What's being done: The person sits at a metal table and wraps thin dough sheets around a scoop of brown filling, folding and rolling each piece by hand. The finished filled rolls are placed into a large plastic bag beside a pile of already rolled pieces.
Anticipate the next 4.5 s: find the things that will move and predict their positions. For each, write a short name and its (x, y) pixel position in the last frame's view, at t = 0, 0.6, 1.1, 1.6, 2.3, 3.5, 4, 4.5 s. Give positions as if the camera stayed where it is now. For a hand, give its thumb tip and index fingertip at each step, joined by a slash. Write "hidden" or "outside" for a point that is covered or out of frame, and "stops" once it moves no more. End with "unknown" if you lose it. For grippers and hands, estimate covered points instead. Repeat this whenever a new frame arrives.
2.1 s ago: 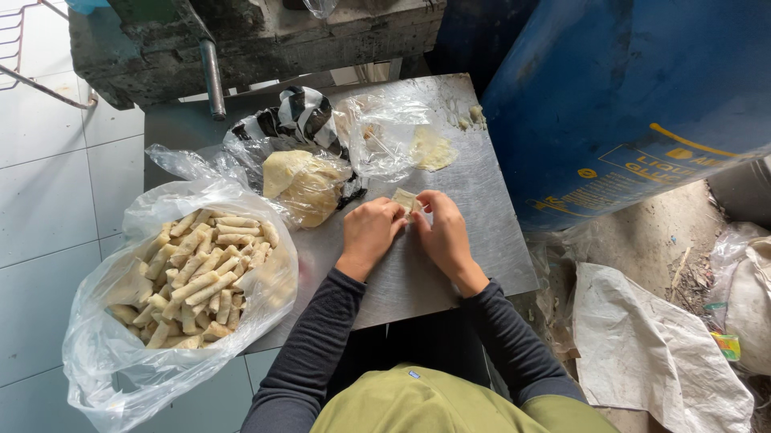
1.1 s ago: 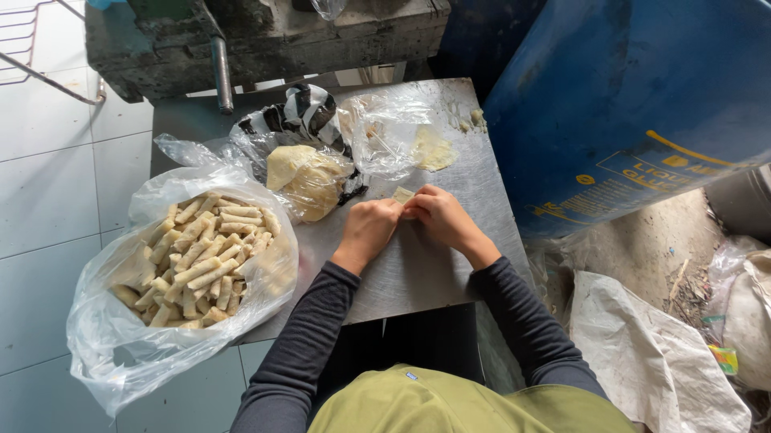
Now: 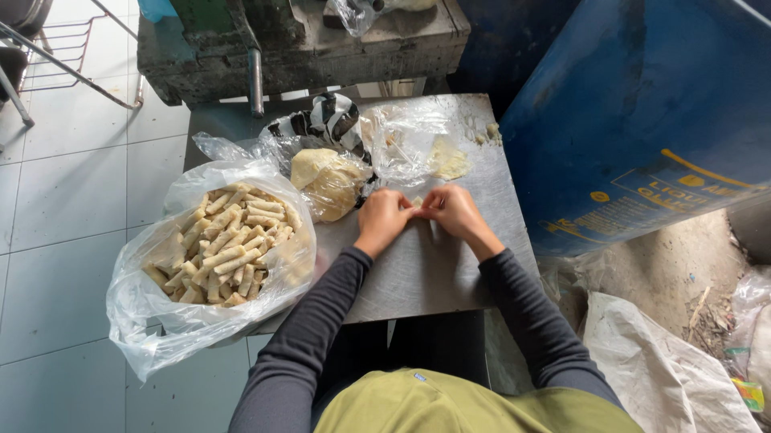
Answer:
filled dough wrapper roll: (416, 206) (416, 221) (418, 226) (416, 219) (189, 281) (203, 313) stops
filled dough wrapper roll: hidden hidden hidden hidden hidden (487, 180) (425, 237) (410, 237)
left hand: (419, 210)/(409, 208) (413, 228)/(406, 225) (414, 225)/(409, 225) (421, 201)/(412, 199) (197, 282)/(182, 280) (457, 203)/(438, 165) (416, 231)/(411, 215) (388, 234)/(386, 212)
right hand: (416, 216)/(426, 211) (422, 224)/(430, 222) (424, 226)/(428, 223) (433, 192)/(440, 192) (441, 176)/(441, 170) (509, 159)/(500, 161) (491, 170)/(499, 158) (494, 145)/(492, 146)

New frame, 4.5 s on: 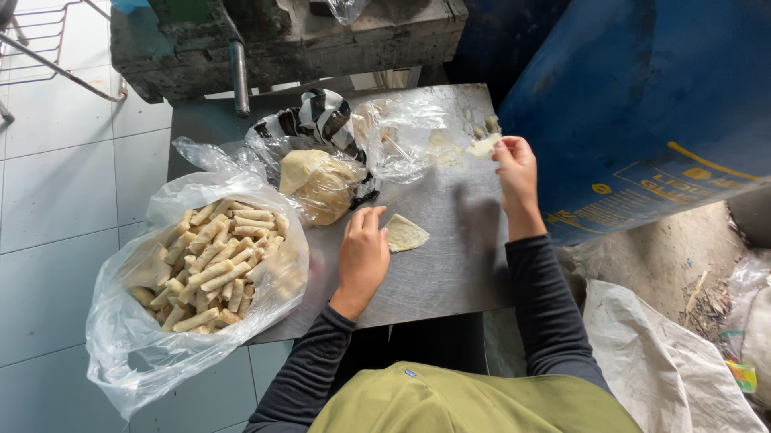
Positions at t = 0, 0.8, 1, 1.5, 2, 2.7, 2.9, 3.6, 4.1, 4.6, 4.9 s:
filled dough wrapper roll: (483, 147) (449, 219) stops
small clear plastic spoon: (395, 143) (395, 143) (395, 143) (398, 144) (397, 140) (425, 219) (421, 237) (425, 243) (398, 145) stops
left hand: (384, 231)/(382, 209) (388, 233)/(380, 213) (389, 238)/(382, 230) (387, 237)/(384, 232) (386, 235)/(381, 226) (386, 235)/(381, 226) (386, 234)/(380, 224) (386, 233)/(381, 227) (394, 237)/(394, 226) (402, 243)/(399, 230) (402, 243)/(398, 230)
right hand: (493, 136)/(491, 137) (467, 201)/(466, 196) (465, 165)/(464, 161) (407, 155)/(410, 145) (407, 146)/(406, 143) (460, 229)/(454, 226) (449, 245)/(446, 241) (472, 263)/(461, 250) (417, 154)/(427, 142) (432, 242)/(437, 242) (421, 246)/(427, 238)

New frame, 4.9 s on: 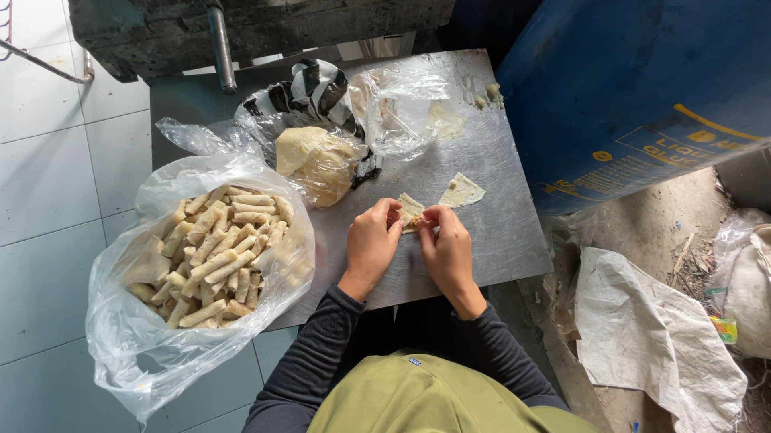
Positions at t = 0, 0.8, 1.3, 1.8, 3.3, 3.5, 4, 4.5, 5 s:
filled dough wrapper roll: (410, 214) (405, 205) (402, 203) (404, 198) (408, 170) (311, 212) hidden hidden hidden
filled dough wrapper roll: (460, 192) (460, 192) (460, 192) (460, 192) (454, 185) (455, 183) (416, 206) stops
small clear plastic spoon: (396, 119) (396, 119) (396, 119) (396, 119) (396, 119) (396, 119) (396, 119) (403, 103) (393, 114)
left hand: (402, 221)/(397, 207) (394, 216)/(396, 215) (394, 204)/(398, 198) (399, 205)/(393, 203) (411, 171)/(404, 169) (305, 232)/(301, 229) (238, 258)/(202, 237) (393, 209)/(384, 201) (397, 210)/(390, 210)
right hand: (422, 223)/(427, 215) (412, 222)/(407, 214) (410, 203)/(408, 199) (406, 205)/(417, 200) (451, 187)/(450, 188) (447, 187)/(450, 188) (419, 136)/(425, 133) (411, 104)/(410, 97) (398, 111)/(399, 107)

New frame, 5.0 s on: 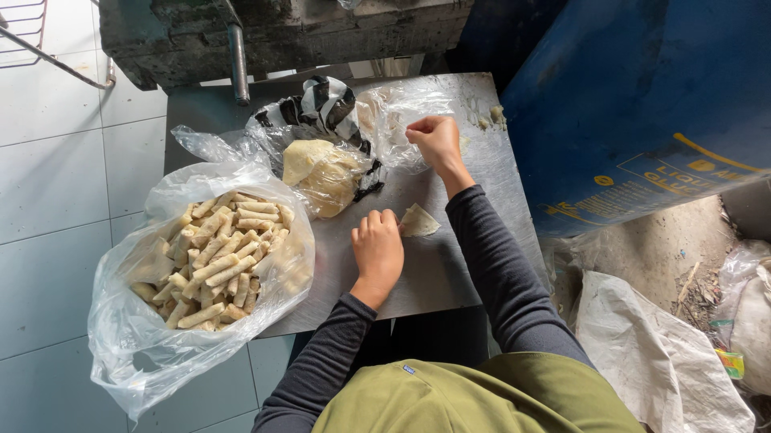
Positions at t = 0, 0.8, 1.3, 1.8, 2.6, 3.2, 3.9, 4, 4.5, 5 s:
small clear plastic spoon: (399, 131) (436, 222) (423, 232) (433, 229) (444, 157) (402, 134) stops
left hand: (399, 224)/(392, 223) (395, 225)/(393, 223) (392, 223)/(389, 215) (396, 228)/(393, 218) (401, 224)/(399, 217) (417, 232)/(408, 221) (410, 232)/(406, 223) (410, 231)/(407, 222) (408, 234)/(404, 223) (402, 231)/(400, 230)
right hand: (405, 128)/(406, 125) (460, 231)/(457, 228) (452, 247)/(440, 235) (475, 243)/(464, 233) (463, 176)/(466, 176) (442, 216)/(450, 207) (432, 232)/(436, 232) (429, 230)/(433, 229) (414, 239)/(420, 220) (410, 239)/(409, 230)

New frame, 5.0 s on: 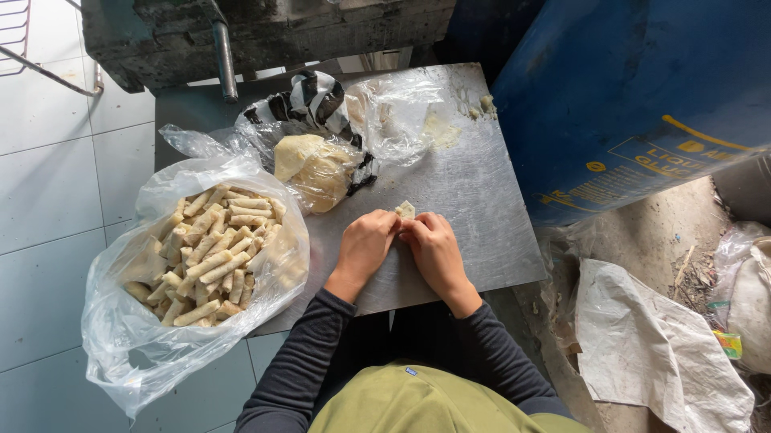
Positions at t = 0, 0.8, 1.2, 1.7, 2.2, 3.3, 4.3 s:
filled dough wrapper roll: (405, 213) (403, 208) (402, 206) (404, 204) (403, 204) (406, 191) hidden
left hand: (398, 225)/(395, 224) (396, 213)/(395, 213) (399, 219)/(396, 214) (402, 208)/(393, 207) (400, 206)/(392, 209) (414, 191)/(405, 186) (226, 240)/(196, 234)
right hand: (406, 233)/(404, 224) (404, 216)/(407, 218) (407, 214)/(410, 215) (403, 211)/(413, 207) (406, 205)/(413, 202) (437, 184)/(431, 180) (447, 112)/(451, 113)

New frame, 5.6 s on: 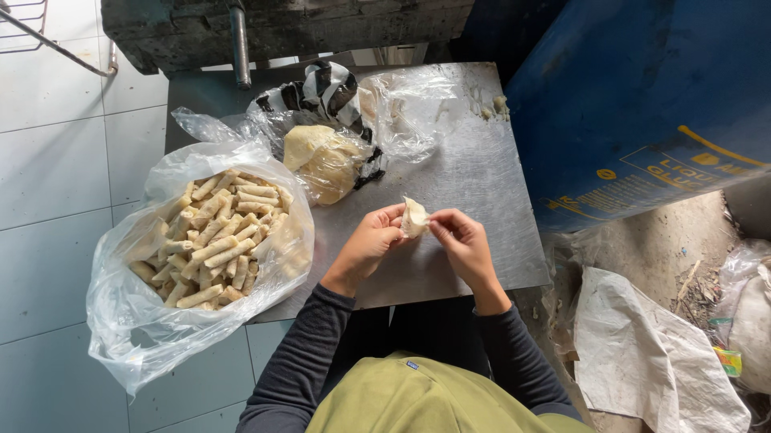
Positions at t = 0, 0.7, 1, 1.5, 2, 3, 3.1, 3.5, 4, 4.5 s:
thin triangular dough wrapper: (412, 220) (400, 220) (417, 225) (402, 218) (400, 218) (397, 217) (397, 218) (400, 217) (401, 219) (394, 211)
thin triangular dough wrapper: (418, 215) (445, 210) stops
small clear plastic spoon: (404, 121) (404, 121) (408, 117) (407, 108) (412, 111) (409, 228) (411, 227) (439, 121) (410, 114) (410, 114)
left hand: (403, 236)/(423, 207) (383, 221)/(391, 201) (400, 226)/(410, 203) (386, 224)/(387, 197) (384, 227)/(375, 224) (381, 219)/(374, 208) (382, 222)/(374, 210) (382, 222)/(382, 210) (395, 231)/(389, 226) (390, 229)/(390, 223)
right hand: (431, 223)/(428, 218) (442, 162)/(449, 161) (412, 125)/(417, 119) (418, 101)/(417, 101) (427, 120)/(425, 118) (445, 242)/(433, 229) (449, 244)/(438, 232) (457, 139)/(458, 136) (419, 225)/(427, 220) (398, 230)/(396, 222)

